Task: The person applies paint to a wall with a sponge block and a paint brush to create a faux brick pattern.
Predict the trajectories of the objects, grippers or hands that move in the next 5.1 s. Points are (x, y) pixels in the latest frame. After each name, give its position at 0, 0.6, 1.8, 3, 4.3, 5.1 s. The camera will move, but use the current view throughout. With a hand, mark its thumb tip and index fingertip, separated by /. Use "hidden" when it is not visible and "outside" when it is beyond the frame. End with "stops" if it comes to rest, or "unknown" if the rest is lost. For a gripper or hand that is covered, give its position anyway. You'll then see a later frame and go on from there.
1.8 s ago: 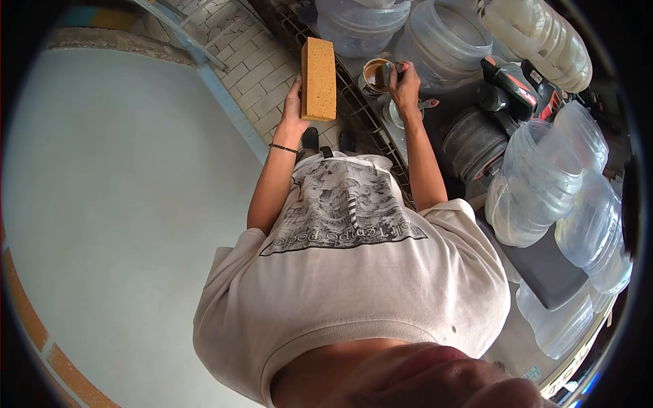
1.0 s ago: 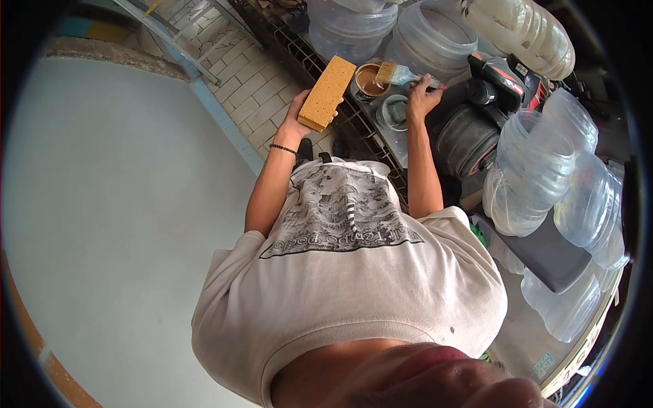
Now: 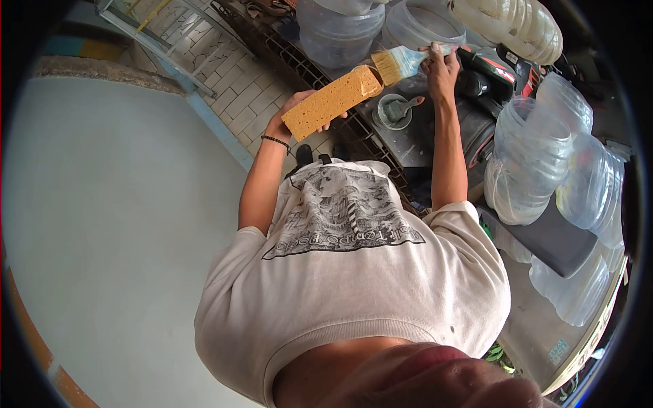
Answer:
yellow sponge block with gray backing: (332, 102) (328, 103) (335, 99) (307, 71) (322, 81) (318, 99)
wide paint brush with pale blue handle: (405, 61) (393, 62) (403, 55) (320, 100) (331, 77) (358, 28)
left hand: (320, 95)/(338, 98) (321, 97)/(338, 96) (325, 89)/(344, 92) (290, 73)/(306, 65) (302, 82)/(321, 77) (298, 96)/(317, 95)
right hand: (434, 44)/(429, 45) (422, 41)/(417, 42) (434, 35)/(429, 35) (342, 109)/(335, 102) (344, 43)/(342, 41) (371, 14)/(374, 11)

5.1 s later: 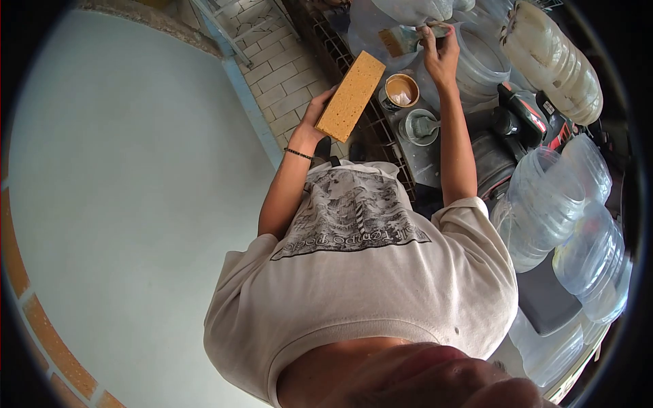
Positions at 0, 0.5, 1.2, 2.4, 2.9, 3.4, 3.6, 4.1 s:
yellow sponge block with gray backing: (351, 96) (326, 96) (334, 114) outside outside outside outside outside
wide paint brush with pale blue handle: (408, 39) (414, 92) (404, 92) hidden hidden hidden hidden hidden
left hand: (332, 88)/(351, 91) (307, 95)/(330, 90) (317, 117)/(339, 108) outside outside outside outside outside
right hand: (424, 28)/(428, 26) (435, 109)/(432, 107) (413, 118)/(410, 120) (189, 372)/(188, 368) outside outside (260, 406)/(257, 405) outside

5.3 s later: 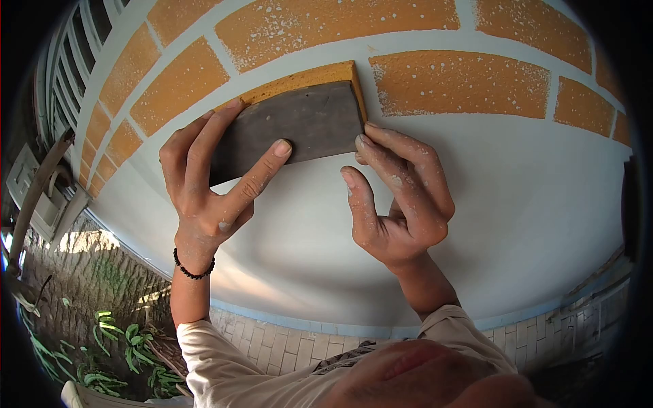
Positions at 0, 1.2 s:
yellow sponge block with gray backing: (284, 122) (249, 133)
right hand: (350, 169)/(358, 139) (331, 175)/(307, 157)

